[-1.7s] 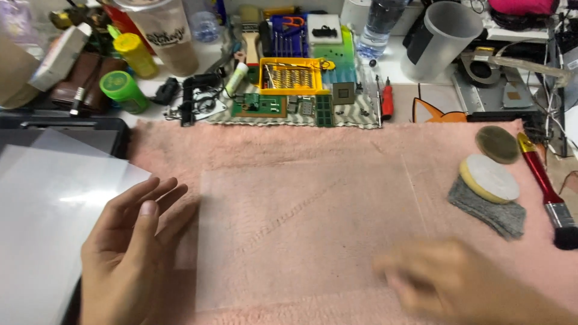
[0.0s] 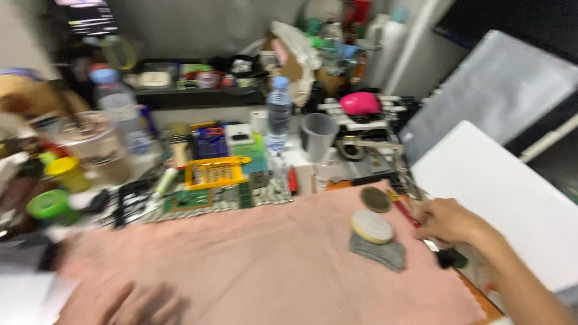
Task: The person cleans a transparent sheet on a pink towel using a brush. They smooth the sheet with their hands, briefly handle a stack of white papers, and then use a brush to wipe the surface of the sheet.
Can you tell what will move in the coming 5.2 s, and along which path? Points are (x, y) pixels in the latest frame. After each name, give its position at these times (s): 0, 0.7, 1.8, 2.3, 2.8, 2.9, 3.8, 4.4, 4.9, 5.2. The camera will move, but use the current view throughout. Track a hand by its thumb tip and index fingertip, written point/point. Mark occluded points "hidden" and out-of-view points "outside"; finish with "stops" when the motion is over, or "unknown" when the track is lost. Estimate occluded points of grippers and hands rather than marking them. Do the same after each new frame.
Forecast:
red and gold handled brush: (415, 223) (211, 228) (254, 233) (187, 268) (327, 240) (247, 273) (319, 271) (341, 288) outside outside
right hand: (416, 235)/(427, 228) (206, 235)/(206, 239) (249, 241)/(254, 245) (190, 279)/(194, 287) (303, 257)/(311, 249) (233, 284)/(242, 287) (291, 283)/(298, 282) (303, 301)/(312, 300) outside outside

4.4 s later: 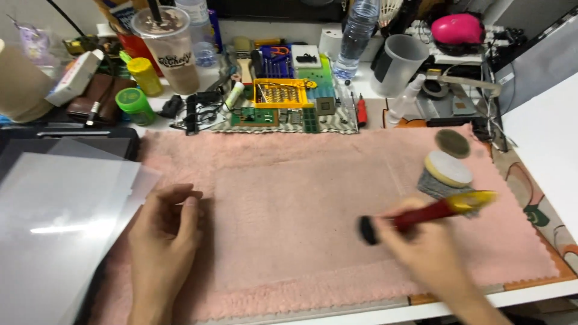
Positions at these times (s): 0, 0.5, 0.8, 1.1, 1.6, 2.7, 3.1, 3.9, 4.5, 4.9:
red and gold handled brush: (424, 214) (310, 235) (275, 249) (484, 220) (336, 135) (260, 244) (285, 249) (298, 122) (321, 132) (330, 154)
left hand: (192, 201)/(193, 190) (188, 200)/(190, 189) (187, 199)/(186, 187) (186, 197)/(184, 188) (202, 247)/(203, 233) (213, 272)/(191, 279) (210, 281)/(191, 267) (205, 258)/(202, 245) (201, 225)/(191, 199) (205, 221)/(183, 190)
right hand: (369, 225)/(378, 225) (286, 244)/(294, 246) (267, 254)/(275, 255) (422, 231)/(429, 228) (306, 167)/(302, 162) (238, 243)/(239, 254) (259, 245)/(261, 247) (275, 157)/(276, 163) (296, 159)/(295, 164) (305, 185)/(307, 190)

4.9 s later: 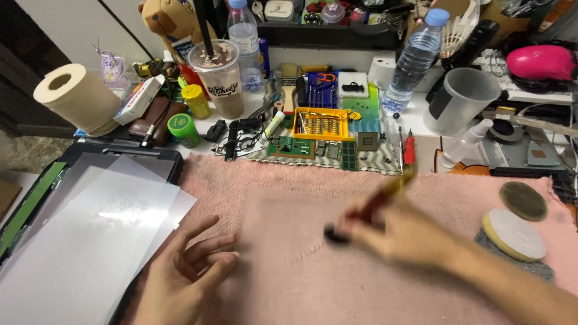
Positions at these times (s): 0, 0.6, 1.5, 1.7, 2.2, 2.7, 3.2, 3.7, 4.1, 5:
transparent plastic sheet: (345, 266) (334, 265) (331, 262) (326, 258) (326, 259) (323, 254) (315, 225) (311, 224) (299, 240) (304, 244)
red and gold handled brush: (370, 208) (389, 190) (446, 255) (457, 193) (488, 200) outside outside outside outside (460, 237)
left hand: (233, 259)/(217, 220) (228, 248)/(204, 206) (220, 248)/(217, 215) (220, 239)/(226, 216) (223, 235)/(239, 215) (221, 237)/(227, 208) (208, 223)/(211, 210) (204, 230)/(210, 207) (202, 233)/(209, 213) (205, 240)/(210, 221)
right hand: (338, 238)/(340, 242) (357, 222)/(354, 224) (412, 252)/(405, 255) (417, 217)/(410, 216) (442, 222)/(438, 220) outside outside outside (560, 307)/(537, 313) (428, 251)/(417, 243)

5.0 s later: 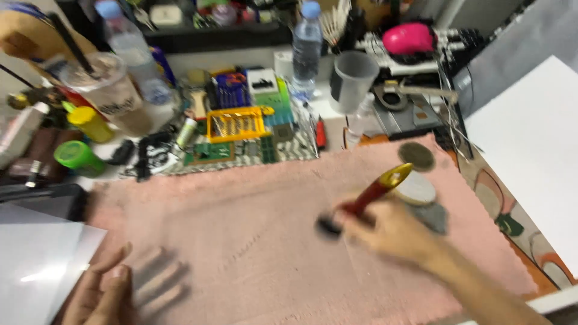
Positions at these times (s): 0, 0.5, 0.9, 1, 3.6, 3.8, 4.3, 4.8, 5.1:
transparent plastic sheet: (239, 246) (244, 245) (250, 241) (244, 237) (234, 245) (236, 244) (262, 227) (273, 248) (254, 249)
red and gold handled brush: (363, 200) (352, 144) (440, 168) (441, 180) (434, 248) (432, 243) (438, 223) (340, 189) (203, 177)
left hand: (122, 272)/(127, 251) (114, 267)/(128, 252) (109, 274)/(117, 244) (111, 272)/(119, 243) (86, 280)/(98, 253) (88, 273)/(98, 247) (92, 270)/(111, 252) (142, 264)/(159, 249) (117, 265)/(121, 258)
right hand: (340, 219)/(334, 215) (328, 167)/(322, 166) (395, 172)/(383, 178) (394, 187)/(380, 190) (394, 246)/(383, 238) (400, 254)/(389, 247) (381, 201)/(374, 205) (303, 188)/(294, 155) (173, 204)/(180, 209)

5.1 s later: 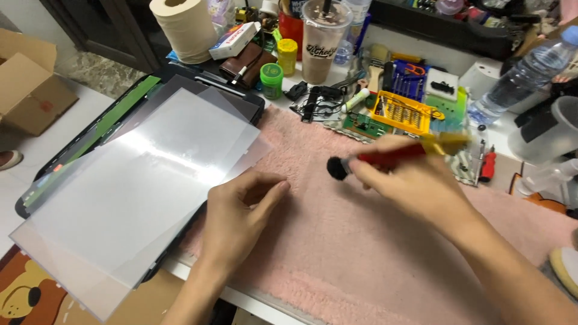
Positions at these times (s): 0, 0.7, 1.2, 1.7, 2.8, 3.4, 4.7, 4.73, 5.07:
red and gold handled brush: (393, 156) (342, 140) (358, 152) (377, 166) (447, 185) (486, 202) (531, 250) (527, 254) (491, 253)
left hand: (288, 189)/(289, 185) (281, 179)/(288, 175) (286, 181)/(294, 179) (286, 183)/(293, 180) (288, 182)/(296, 183) (289, 187)/(295, 186) (299, 167)/(303, 159) (302, 166)/(306, 156) (313, 164)/(322, 153)
right hand: (353, 166)/(350, 172) (317, 154)/(315, 161) (334, 162)/(333, 168) (357, 175)/(363, 181) (425, 186)/(426, 200) (455, 202)/(444, 211) (485, 252)/(472, 253) (483, 251)/(468, 248) (465, 243)/(454, 246)

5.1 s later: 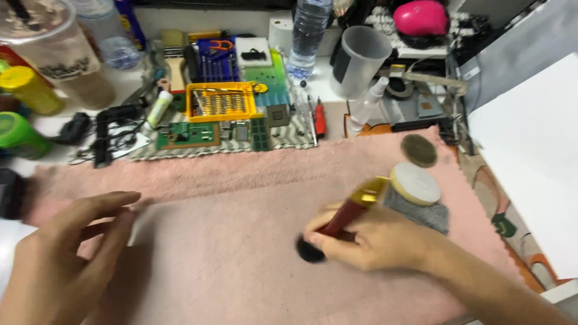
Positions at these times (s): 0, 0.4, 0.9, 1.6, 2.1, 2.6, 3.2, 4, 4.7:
transparent plastic sheet: (257, 262) (244, 259) (238, 258) (242, 262) (248, 264) (251, 262) (241, 256) (249, 256) (257, 270)
red and gold handled brush: (343, 218) (329, 190) (291, 232) (236, 218) (186, 216) (167, 222) (139, 231) (173, 257) (209, 244)
left hand: (129, 224)/(138, 202) (107, 215)/(119, 195) (98, 215)/(116, 200) (108, 220)/(121, 202) (85, 217)/(112, 197) (87, 218)/(112, 193) (90, 232)/(113, 196) (94, 223)/(116, 197) (91, 225)/(114, 200)
right hand: (319, 223)/(316, 226) (291, 217)/(292, 222) (261, 238)/(261, 242) (204, 245)/(206, 248) (162, 248)/(181, 259) (133, 252)/(149, 257) (116, 264)/(146, 274) (144, 284)/(161, 290) (184, 272)/(197, 279)

